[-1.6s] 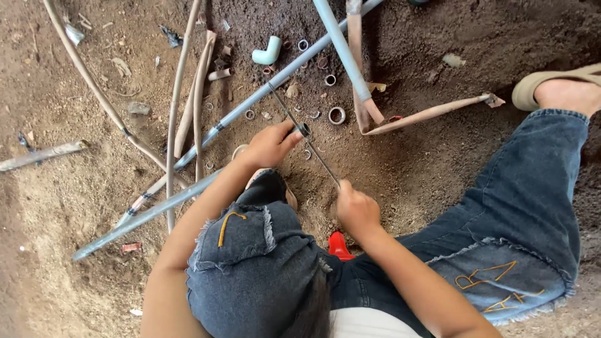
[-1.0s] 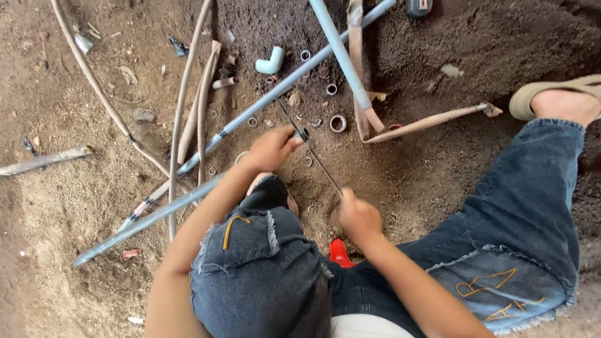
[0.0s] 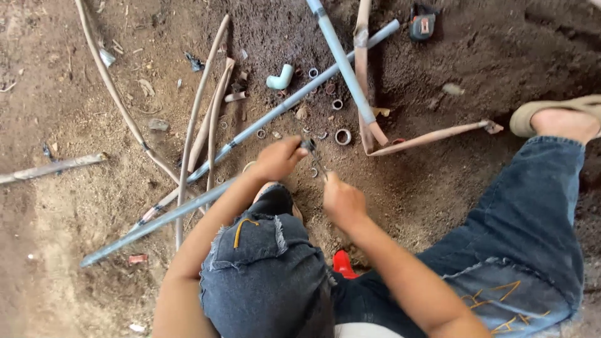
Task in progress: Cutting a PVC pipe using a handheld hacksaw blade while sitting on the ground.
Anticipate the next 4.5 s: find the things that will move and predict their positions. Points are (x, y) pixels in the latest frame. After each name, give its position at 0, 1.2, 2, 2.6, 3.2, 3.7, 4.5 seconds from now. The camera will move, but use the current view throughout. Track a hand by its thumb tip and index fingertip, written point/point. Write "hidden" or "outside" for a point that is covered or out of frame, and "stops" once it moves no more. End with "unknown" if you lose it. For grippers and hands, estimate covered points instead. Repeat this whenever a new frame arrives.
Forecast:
hacksaw blade: (306, 143) (302, 134) (299, 127) (307, 144) (305, 149) (297, 137) (314, 158)
right hand: (327, 184)/(328, 185) (328, 185)/(330, 178) (328, 170)/(327, 166) (335, 189)/(335, 185) (340, 200)/(341, 192) (329, 181)/(329, 174) (342, 202)/(344, 197)

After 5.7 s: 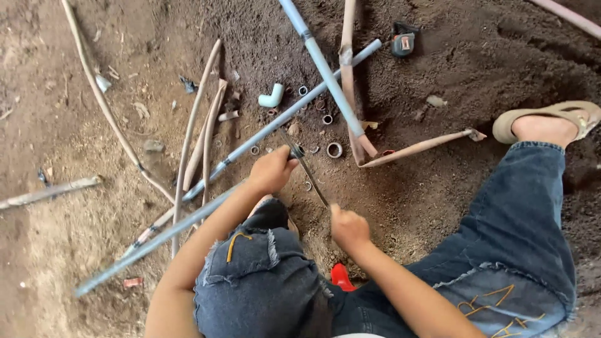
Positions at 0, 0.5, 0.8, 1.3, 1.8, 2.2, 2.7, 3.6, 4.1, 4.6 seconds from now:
hacksaw blade: (306, 169) (303, 163) (284, 142) (372, 195) (347, 175) (308, 145) (305, 165) (308, 146) (307, 147) (304, 150)
left hand: (297, 163)/(289, 162) (297, 167)/(290, 167) (294, 165)/(286, 164) (301, 163)/(283, 158) (293, 152)/(290, 158) (288, 160)/(297, 156) (297, 175)/(301, 162) (279, 147)/(290, 157) (294, 163)/(289, 156) (303, 178)/(303, 171)
right hand: (338, 214)/(336, 206) (334, 207)/(335, 204) (320, 188)/(323, 187) (380, 238)/(377, 231) (360, 225)/(355, 220) (331, 201)/(323, 199) (323, 198)/(321, 190) (328, 201)/(324, 196) (327, 203)/(322, 198) (324, 203)/(316, 200)

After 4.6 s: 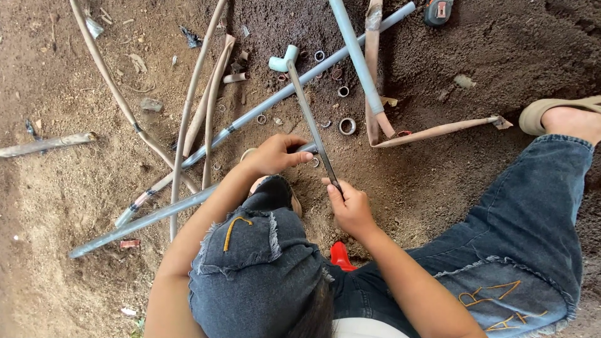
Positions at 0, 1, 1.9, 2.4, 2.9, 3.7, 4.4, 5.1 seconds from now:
hacksaw blade: (313, 127) (311, 148) (288, 108) (302, 132) (305, 140) (299, 111) (284, 103) (287, 117)
blue-gray PVC pipe with dark end: (194, 199) (194, 198) (196, 198) (193, 194) (190, 193) (191, 185) (187, 203) (184, 206)
left hand: (310, 159)/(309, 150) (309, 153)/(309, 147) (309, 154)/(308, 150) (303, 144)/(299, 137) (302, 143)/(295, 134) (312, 150)/(307, 138) (303, 146)/(297, 136) (299, 146)/(294, 135)
right hand: (331, 187)/(322, 183) (330, 182)/(329, 172) (323, 168)/(325, 160) (334, 185)/(335, 180) (341, 191)/(339, 185) (327, 169)/(327, 167) (320, 161)/(319, 161) (320, 166)/(321, 162)

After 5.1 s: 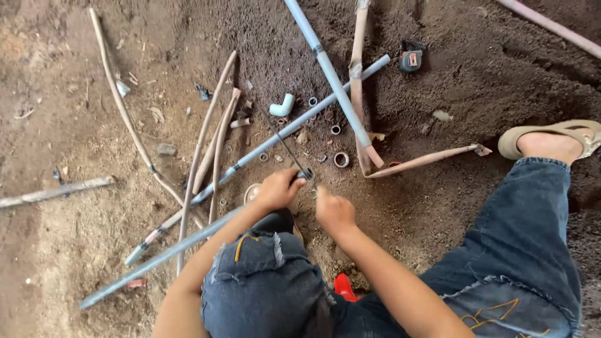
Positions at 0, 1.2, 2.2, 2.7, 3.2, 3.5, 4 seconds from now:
hacksaw blade: (291, 155) (307, 183) (276, 142) (280, 146) (277, 144) (295, 170) (289, 160)
left hand: (303, 180)/(298, 171) (297, 180)/(291, 172) (295, 177)/(289, 168) (296, 179)/(290, 170) (293, 174)/(288, 165) (292, 173)/(285, 165) (296, 179)/(289, 175)
right hand: (322, 198)/(323, 195) (342, 230)/(341, 225) (312, 193)/(314, 190) (312, 193)/(312, 191) (315, 193)/(315, 189) (329, 213)/(329, 212) (314, 194)/(314, 195)

